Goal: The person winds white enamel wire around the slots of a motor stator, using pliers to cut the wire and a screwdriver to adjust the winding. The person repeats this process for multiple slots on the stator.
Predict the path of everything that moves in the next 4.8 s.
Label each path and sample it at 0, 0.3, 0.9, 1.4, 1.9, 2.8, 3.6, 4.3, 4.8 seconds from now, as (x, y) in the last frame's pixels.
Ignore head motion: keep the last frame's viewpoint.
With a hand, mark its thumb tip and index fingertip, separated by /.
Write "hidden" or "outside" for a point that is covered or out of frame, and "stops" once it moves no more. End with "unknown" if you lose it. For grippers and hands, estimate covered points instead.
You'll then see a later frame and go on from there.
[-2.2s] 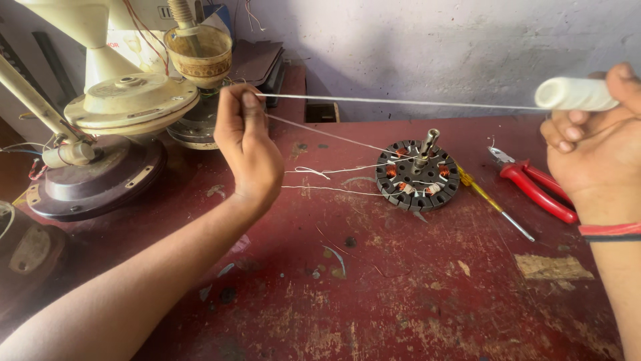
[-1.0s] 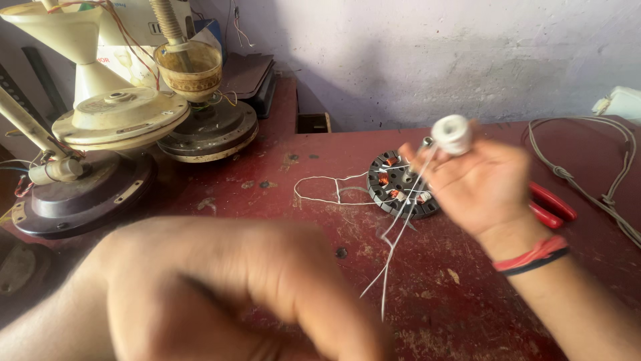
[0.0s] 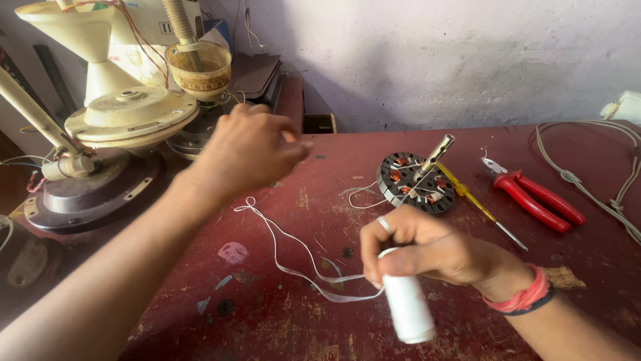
white thread spool: (407, 299) (391, 298) (379, 292) (375, 270) (377, 265) hidden (439, 154) (437, 149) (448, 174)
length of white thread: (280, 246) (300, 259) (315, 236) (303, 256) (302, 225) (267, 181) (224, 204) (234, 196) (295, 181)
left hand: (308, 147)/(290, 148) (367, 164)/(351, 177) (412, 132)/(408, 142) (395, 28)/(397, 39) unknown
right hand: (389, 266)/(384, 281) (371, 277)/(377, 280) (362, 273)/(365, 273) (364, 246)/(363, 252) (376, 237)/(373, 243) outside (477, 142)/(454, 143) (472, 137)/(458, 137) (477, 141)/(464, 156)

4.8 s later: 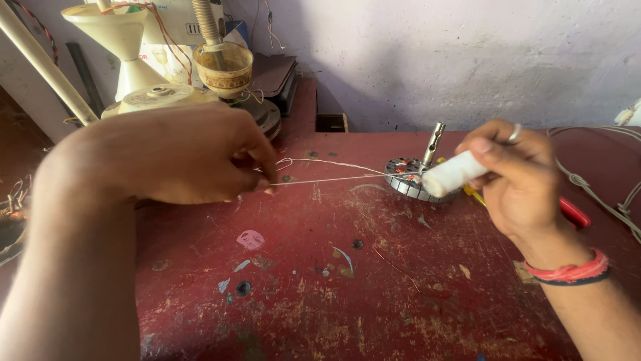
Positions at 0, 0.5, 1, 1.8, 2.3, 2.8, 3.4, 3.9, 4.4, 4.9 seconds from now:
white thread spool: (456, 172) (406, 191) (361, 170) (345, 168) (340, 168) (346, 176) (339, 173) (329, 166) (353, 177) (373, 188)
length of white thread: (311, 174) (256, 176) stops
red-handled pliers: (573, 211) (573, 211) (561, 165) (552, 133) (393, 223) (404, 221) (393, 222) (390, 196) (532, 174) (523, 204)
left hand: (279, 187)/(281, 178) (401, 197)/(404, 163) (363, 165)/(377, 177) (353, 170)/(355, 172) (350, 191)/(357, 174) (350, 202)/(355, 194) (349, 199)/(349, 192) (343, 194)/(340, 190) (366, 195)/(365, 194) (386, 204)/(391, 191)
right hand: (485, 142)/(472, 156) (414, 185)/(405, 178) (476, 158)/(490, 150) (552, 134)/(528, 135) (400, 232)/(376, 229) (420, 233)/(379, 220) (381, 246)/(376, 233) (393, 224)/(379, 204) (525, 194)/(551, 186) (426, 188)/(427, 160)

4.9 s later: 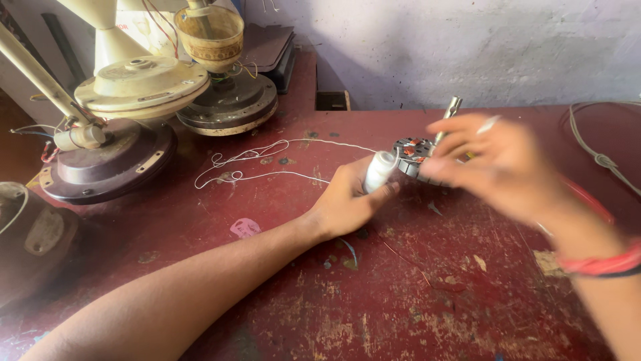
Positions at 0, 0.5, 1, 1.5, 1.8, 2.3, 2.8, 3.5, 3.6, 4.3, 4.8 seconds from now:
white thread spool: (380, 171) (529, 116) (560, 180) stops
thin copper wire piece: (410, 263) (410, 263) (410, 263) (410, 263) (401, 246) (399, 239) (397, 217) (389, 177) (390, 190) (415, 177) (373, 143)
left hand: (393, 188)/(398, 174) (393, 185)/(396, 187) (394, 181)/(399, 178) (379, 163)/(380, 166) (378, 161)/(385, 164) (381, 161)/(383, 162) (360, 147)/(366, 153) (378, 155)/(388, 171) (367, 148)/(374, 166) (407, 196)/(403, 205) (386, 160)/(399, 170)
right hand: (438, 171)/(439, 139) (521, 115)/(534, 106) (533, 160)/(568, 164) (409, 258)/(422, 257) (405, 258)/(420, 249) (406, 243)/(413, 235) (412, 218)/(423, 214) (395, 187)/(393, 183) (398, 201)/(401, 203) (438, 153)/(433, 148) (397, 205)/(399, 203)

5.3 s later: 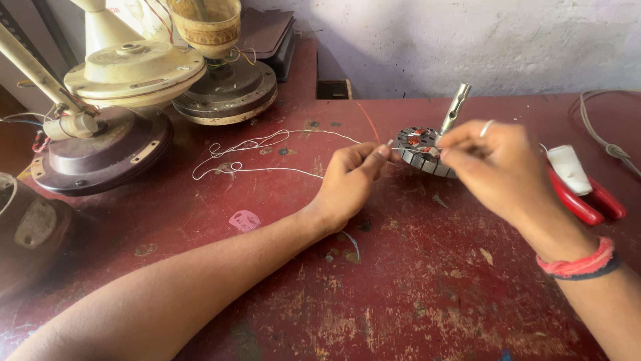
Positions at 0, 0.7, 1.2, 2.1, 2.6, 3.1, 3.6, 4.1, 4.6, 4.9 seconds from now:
thin copper wire piece: (373, 126) (395, 139) (396, 140) (406, 144) (396, 173) (400, 174) (398, 170) (389, 174) (397, 150) (389, 151)
left hand: (386, 148)/(399, 164) (404, 166)/(414, 177) (405, 167)/(413, 179) (396, 170)/(396, 168) (393, 177)/(399, 171) (396, 175)/(401, 167) (391, 165)/(398, 160) (401, 181)/(404, 168) (381, 157)/(381, 147) (378, 155)/(379, 147)
right hand: (444, 158)/(436, 153) (415, 171)/(409, 160) (415, 170)/(410, 161) (408, 181)/(405, 169) (407, 184)/(403, 171) (409, 181)/(405, 170) (408, 178)/(405, 169) (411, 175)/(407, 171) (431, 151)/(436, 131) (403, 186)/(403, 167)

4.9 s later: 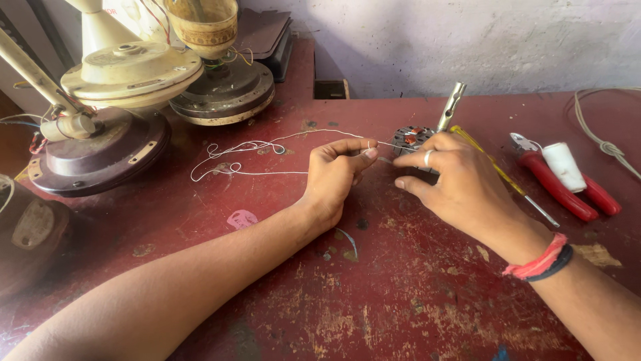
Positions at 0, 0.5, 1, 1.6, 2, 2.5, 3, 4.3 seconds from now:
thin copper wire piece: (386, 150) (391, 154) (405, 155) (411, 155) (411, 156) (395, 168) (401, 166) (394, 163)
left hand: (375, 154)/(376, 146) (381, 163)/(379, 154) (390, 168)/(389, 160) (390, 166)/(394, 160) (394, 166)/(397, 164) (394, 167)/(399, 163) (398, 170)/(402, 162) (391, 166)/(393, 161)
right hand: (400, 185)/(400, 165) (481, 111)/(483, 112) (426, 148)/(424, 145) (433, 146)/(433, 145) (434, 154)/(432, 143) (400, 176)/(395, 160) (409, 168)/(404, 160) (403, 166)/(401, 166)

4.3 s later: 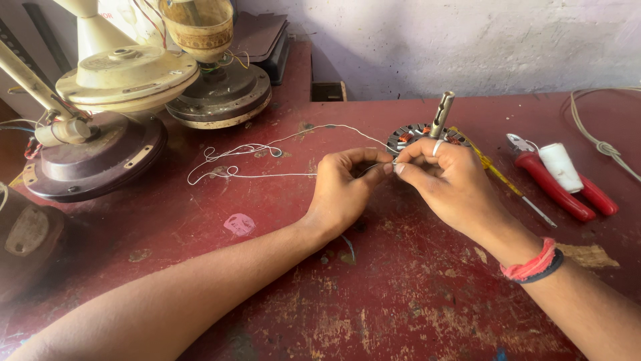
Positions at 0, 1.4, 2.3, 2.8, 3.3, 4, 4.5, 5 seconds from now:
left hand: (388, 168)/(390, 163) (384, 165)/(391, 172) (387, 165)/(391, 171) (387, 165)/(391, 170) (380, 158)/(383, 163) (383, 167)/(388, 170) (384, 165)/(387, 169) (389, 167)/(391, 168)
right hand: (400, 168)/(398, 168) (393, 174)/(393, 162) (399, 170)/(400, 166) (403, 168)/(407, 167) (411, 165)/(412, 163) (416, 168)/(415, 164) (407, 174)/(402, 160) (408, 170)/(408, 165)

